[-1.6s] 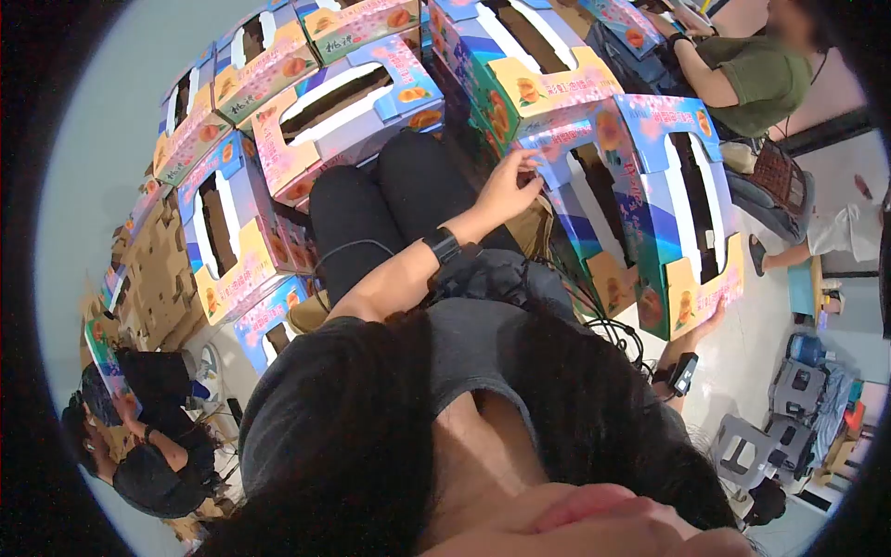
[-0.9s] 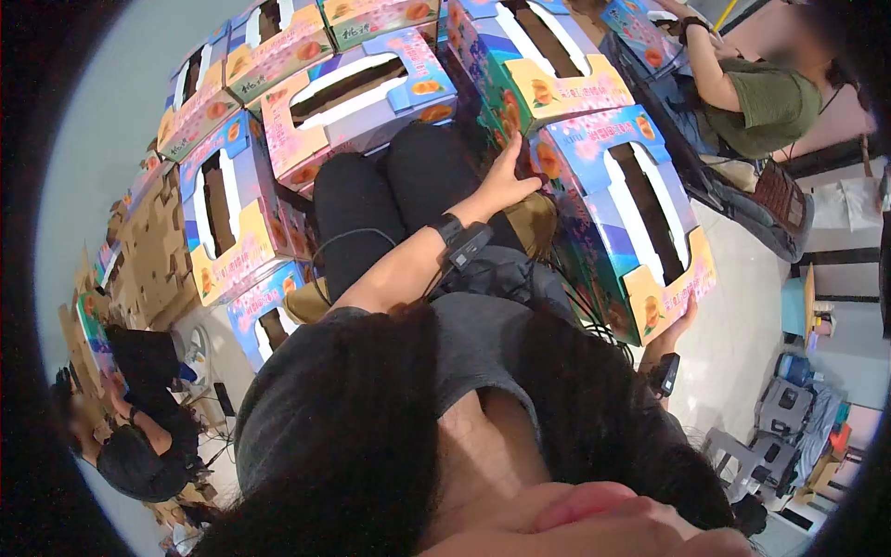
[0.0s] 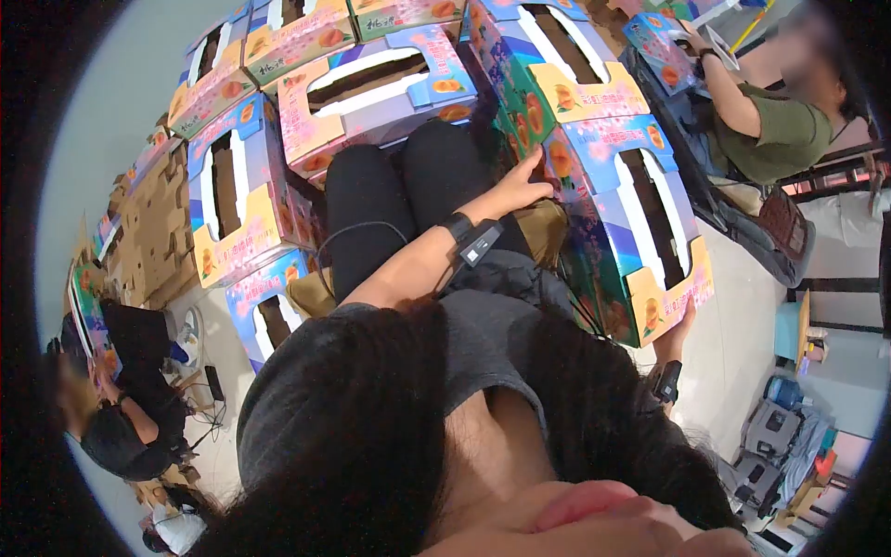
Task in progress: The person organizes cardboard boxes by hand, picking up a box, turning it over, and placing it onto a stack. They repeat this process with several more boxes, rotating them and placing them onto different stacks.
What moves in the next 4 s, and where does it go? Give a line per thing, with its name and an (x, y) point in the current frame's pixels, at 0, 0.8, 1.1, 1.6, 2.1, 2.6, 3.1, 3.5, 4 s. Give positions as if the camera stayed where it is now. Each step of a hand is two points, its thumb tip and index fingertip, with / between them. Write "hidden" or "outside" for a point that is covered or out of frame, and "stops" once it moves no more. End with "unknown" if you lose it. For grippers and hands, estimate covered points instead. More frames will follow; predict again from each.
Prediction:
colorful peach carton with blue and yellow ends: (636, 220) (635, 223) (630, 222) (631, 210) (632, 205) (628, 206) (624, 209) (632, 192) (632, 192)
left hand: (549, 189)/(538, 146) (546, 196)/(541, 168) (547, 198)/(543, 167) (547, 201)/(548, 177) (553, 204)/(551, 188) (551, 196)/(547, 179) (531, 172)/(535, 149) (376, 122)/(392, 95) (244, 180)/(237, 162)
right hand: (695, 299)/(673, 285) (688, 295)/(661, 291) (724, 272)/(729, 279) (668, 200)/(682, 205) (666, 200)/(687, 196) (663, 199)/(691, 196) (653, 191)/(667, 181) (466, 133)/(464, 102) (357, 152)/(358, 128)

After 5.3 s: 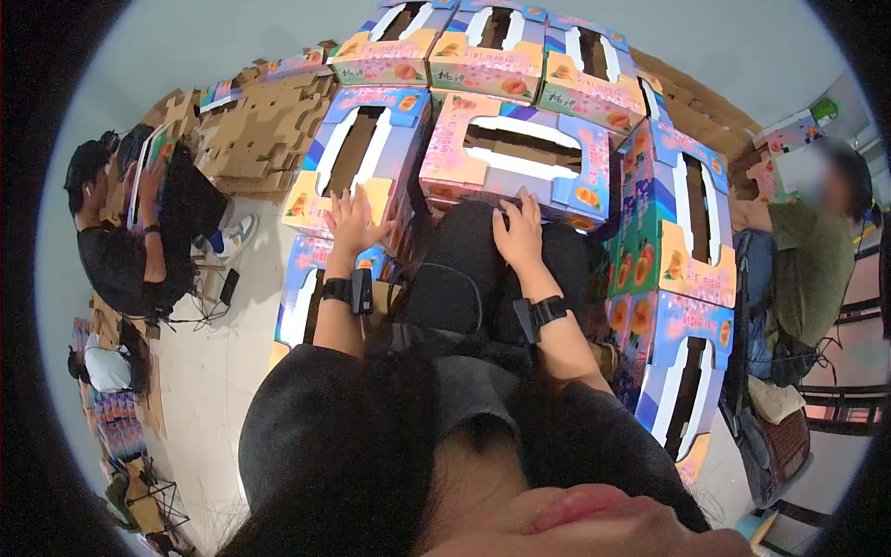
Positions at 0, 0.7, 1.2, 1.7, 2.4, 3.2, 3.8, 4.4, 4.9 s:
left hand: (393, 226)/(355, 186) (390, 212)/(348, 179) (384, 205)/(341, 171) (385, 214)/(344, 177) (385, 214)/(345, 177) (383, 210)/(342, 178) (382, 211)/(341, 179) (372, 208)/(333, 177) (371, 201)/(323, 175)

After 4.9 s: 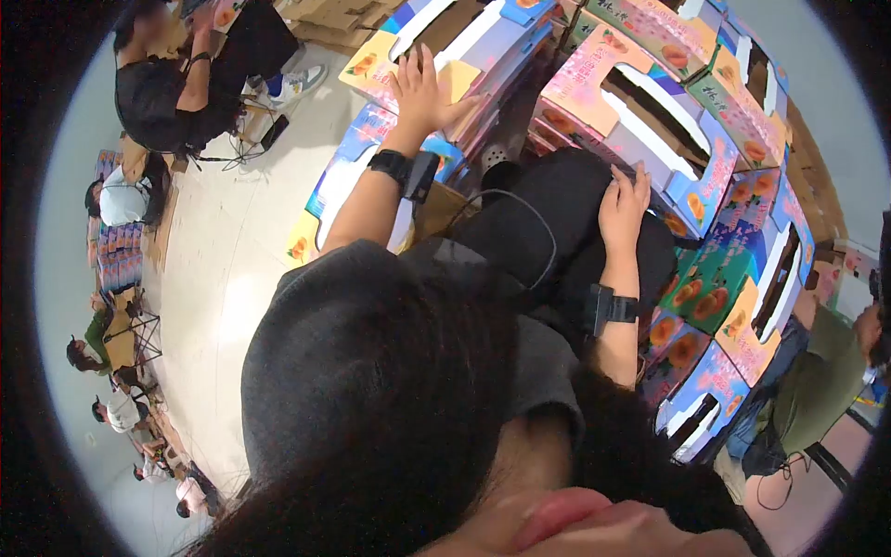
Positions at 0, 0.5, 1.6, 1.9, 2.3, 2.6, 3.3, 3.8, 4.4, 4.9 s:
left hand: (473, 97)/(427, 48) (407, 236)/(395, 182) (392, 230)/(387, 177) (391, 232)/(387, 182) (390, 239)/(389, 190) (393, 233)/(390, 185) (532, 121)/(546, 98) (590, 121)/(600, 89) (575, 119)/(576, 72) (568, 119)/(564, 65)
right hand: (615, 184)/(615, 169) (615, 180)/(618, 159) (618, 180)/(616, 160) (618, 179)/(616, 159) (617, 178)/(615, 160) (618, 179)/(616, 161) (697, 254)/(677, 240) (658, 224)/(645, 219) (614, 233)/(609, 232) (618, 207)/(617, 204)

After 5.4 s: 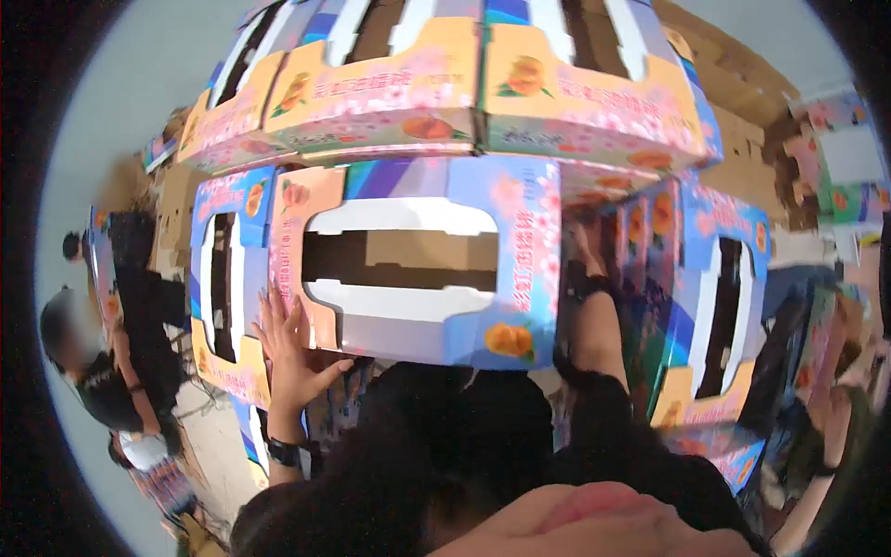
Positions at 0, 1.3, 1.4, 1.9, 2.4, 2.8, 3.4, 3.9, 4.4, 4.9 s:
left hand: (352, 363)/(298, 297) (262, 123)/(267, 97) (261, 124)/(266, 98) (261, 121)/(261, 97) (260, 120)/(262, 96) (258, 121)/(257, 97) (260, 121)/(271, 97) (258, 122)/(266, 98) (258, 122)/(267, 98) (252, 124)/(258, 100)

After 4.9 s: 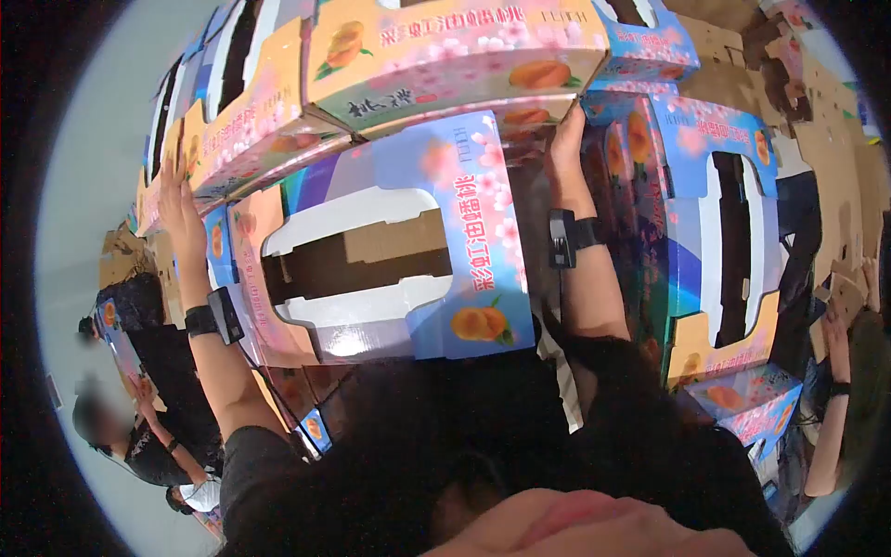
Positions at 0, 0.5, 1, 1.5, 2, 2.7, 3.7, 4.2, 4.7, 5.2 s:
colorful peach carton with blue and pink ends: (370, 253) (370, 253) (370, 253) (370, 253) (370, 253) (370, 253) (370, 253) (370, 253) (354, 251) (341, 262)
left hand: (182, 183)/(183, 158) (184, 184)/(183, 158) (184, 185)/(180, 159) (183, 187)/(179, 159) (171, 263)/(147, 225) (313, 403)/(291, 367) (334, 384)/(294, 361) (307, 376)/(249, 355) (308, 378)/(253, 353) (306, 378)/(256, 350)
right hand: (575, 97)/(546, 82) (598, 30)/(570, 22) (582, 109)/(557, 102) (568, 119)/(531, 116) (551, 155)/(524, 154) (482, 263)/(512, 223) (427, 371)/(458, 303) (488, 269)/(506, 245) (469, 315)/(473, 280) (478, 392)/(463, 340)

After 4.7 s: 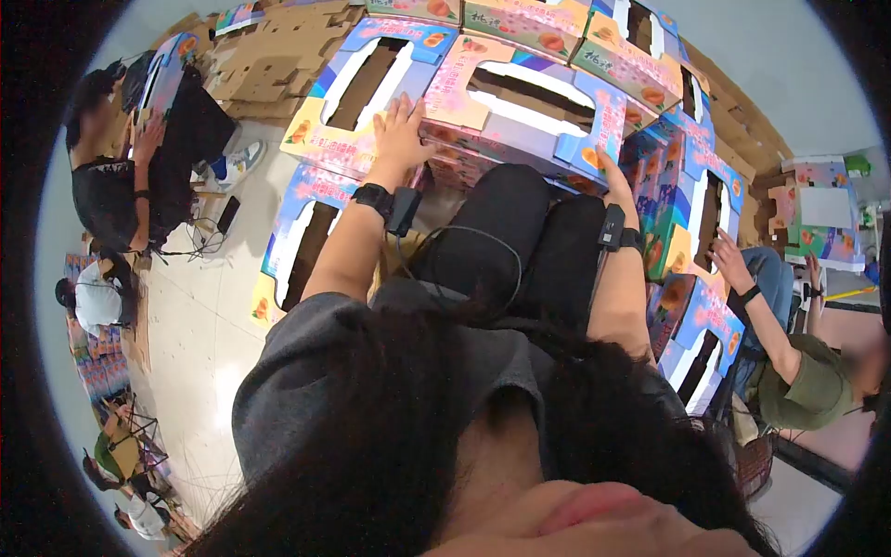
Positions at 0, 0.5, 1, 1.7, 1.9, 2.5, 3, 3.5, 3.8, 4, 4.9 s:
colorful peach carton with blue and pink ends: (528, 104) (534, 98) (607, 74) (702, 130) (681, 125) (567, 151) (581, 144) (790, 157) (774, 186) (755, 194) (711, 212)
left hand: (434, 146)/(419, 99) (433, 145)/(419, 101) (462, 114)/(424, 95) (610, 137)/(571, 48) (574, 143)/(559, 76) (453, 171)/(451, 123) (462, 187)/(470, 122) (695, 178)/(691, 121) (696, 239)/(697, 195) (692, 253)/(690, 207) (683, 266)/(662, 239)
right hand: (601, 146)/(591, 149) (624, 148)/(607, 144) (694, 218)/(682, 193) (719, 272)/(709, 227) (753, 314)/(740, 263) (599, 275)/(615, 225) (627, 248)/(624, 231) (817, 246)/(812, 229) (789, 257)/(782, 252) (770, 262)/(759, 260) (730, 267)/(726, 266)

